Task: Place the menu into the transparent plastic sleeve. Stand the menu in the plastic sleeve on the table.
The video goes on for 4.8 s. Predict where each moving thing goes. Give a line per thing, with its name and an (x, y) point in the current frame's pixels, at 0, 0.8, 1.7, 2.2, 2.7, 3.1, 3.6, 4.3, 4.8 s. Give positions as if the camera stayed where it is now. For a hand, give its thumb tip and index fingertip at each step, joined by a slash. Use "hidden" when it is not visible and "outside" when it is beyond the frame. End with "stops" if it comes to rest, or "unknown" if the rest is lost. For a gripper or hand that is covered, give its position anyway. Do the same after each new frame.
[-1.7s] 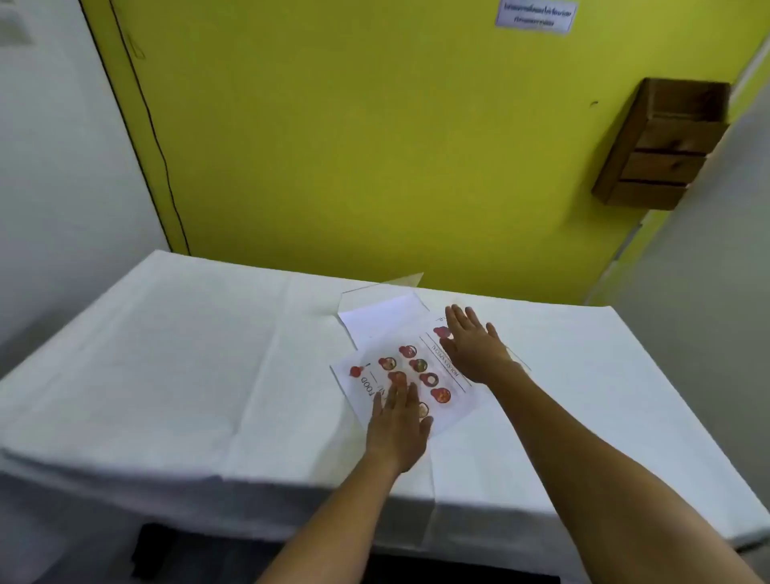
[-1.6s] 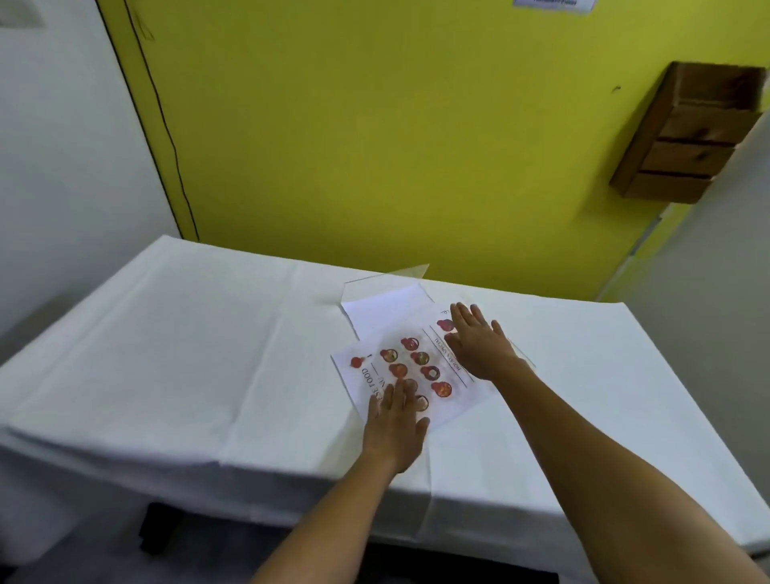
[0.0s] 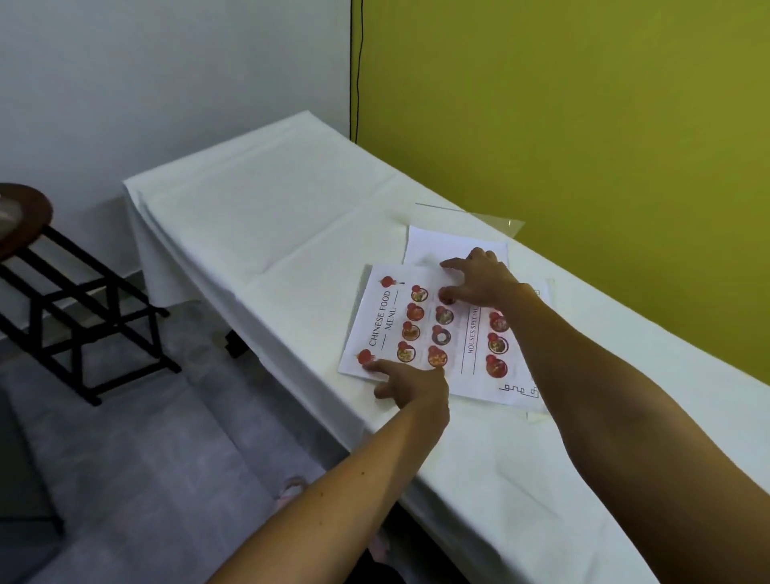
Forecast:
Chinese food menu in clear acrylic stand: (448, 334) (610, 302) (671, 361) (718, 300) (652, 251) (629, 248) (636, 250) stops
left hand: (413, 349)/(380, 369) (535, 306)/(526, 228) (600, 376)/(606, 286) (605, 296)/(649, 223) (609, 239)/(627, 203) (557, 248)/(586, 187) (572, 250)/(598, 198) (542, 251)/(577, 190) (475, 298)/(484, 273)
right hand: (439, 294)/(443, 263) (656, 332)/(693, 256) (692, 419)/outside (726, 364)/outside (655, 305)/(731, 248) (635, 298)/(700, 246) (643, 301)/(715, 240) (660, 311)/(718, 251) (663, 327)/(704, 268)

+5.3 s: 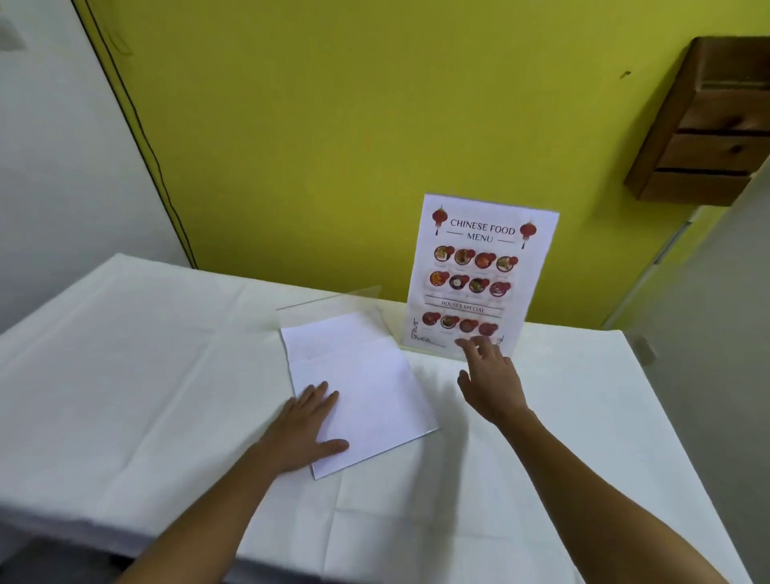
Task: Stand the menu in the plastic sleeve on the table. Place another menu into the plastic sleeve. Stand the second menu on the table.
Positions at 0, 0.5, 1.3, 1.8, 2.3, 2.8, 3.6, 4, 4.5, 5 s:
Thai food menu in clear acrylic stand: (355, 383) (347, 388) (345, 389) (340, 390) (345, 394) (335, 370) (310, 274) (311, 263) (309, 264) (299, 258)
left hand: (347, 439)/(335, 386) (358, 472)/(329, 401) (358, 469)/(327, 402) (352, 478)/(320, 406) (342, 476)/(335, 424) (279, 423)/(290, 399) (288, 296)/(240, 253) (289, 286)/(252, 234) (288, 292)/(259, 239) (277, 299)/(256, 241)
right hand: (465, 374)/(461, 341) (392, 427)/(401, 390) (391, 430)/(401, 393) (385, 432)/(393, 394) (384, 397)/(392, 384) (396, 366)/(384, 339) (359, 272)/(388, 255) (357, 279)/(364, 230) (342, 296)/(363, 242) (340, 293)/(342, 236)

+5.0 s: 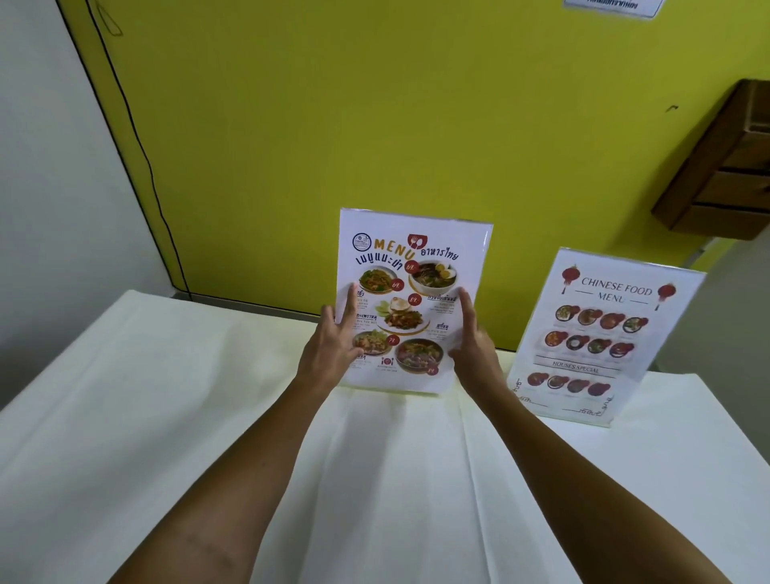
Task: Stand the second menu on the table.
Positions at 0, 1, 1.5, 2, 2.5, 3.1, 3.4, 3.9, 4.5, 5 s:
Thai food menu in clear acrylic stand: (405, 309) (384, 314) (384, 314) (385, 314) (337, 286) (184, 268) (181, 274) (185, 273) (205, 272) (203, 272)
left hand: (365, 352)/(347, 285) (347, 354)/(330, 288) (355, 339)/(334, 272) (367, 340)/(342, 271) (295, 312)/(281, 238) (141, 291)/(106, 217) (139, 297)/(106, 227) (142, 296)/(109, 226) (160, 293)/(135, 226) (156, 292)/(135, 223)
right hand: (446, 346)/(462, 286) (434, 357)/(443, 295) (422, 354)/(438, 289) (417, 348)/(440, 287) (382, 322)/(391, 257) (228, 302)/(214, 236) (220, 301)/(203, 240) (231, 300)/(210, 239) (253, 300)/(235, 242) (251, 303)/(233, 242)

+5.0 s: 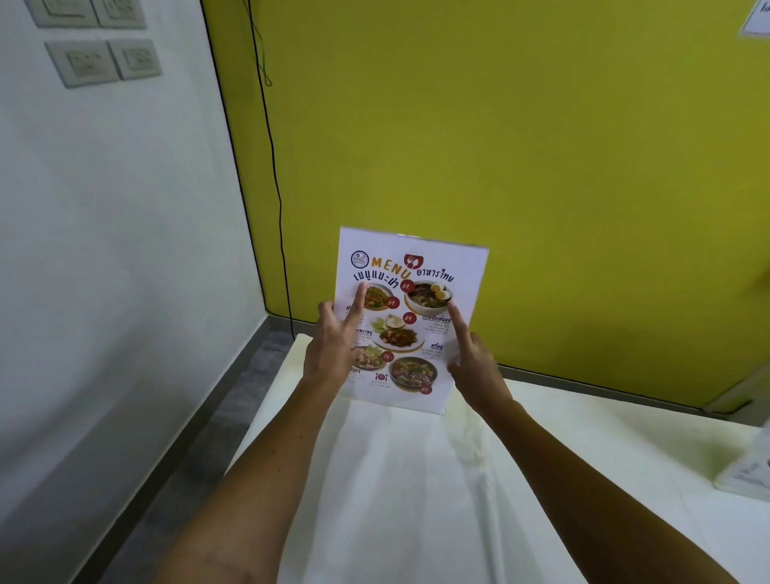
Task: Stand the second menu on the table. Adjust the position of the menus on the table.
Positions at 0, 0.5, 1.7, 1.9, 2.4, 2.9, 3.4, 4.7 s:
Chinese food menu in clear acrylic stand: (751, 470) (751, 470) (751, 470) (751, 470) (751, 470) outside outside outside
left hand: (359, 347)/(358, 282) (369, 337)/(355, 277) outside outside outside outside outside outside
right hand: (455, 362)/(451, 302) (459, 361)/(462, 302) outside outside outside outside outside outside

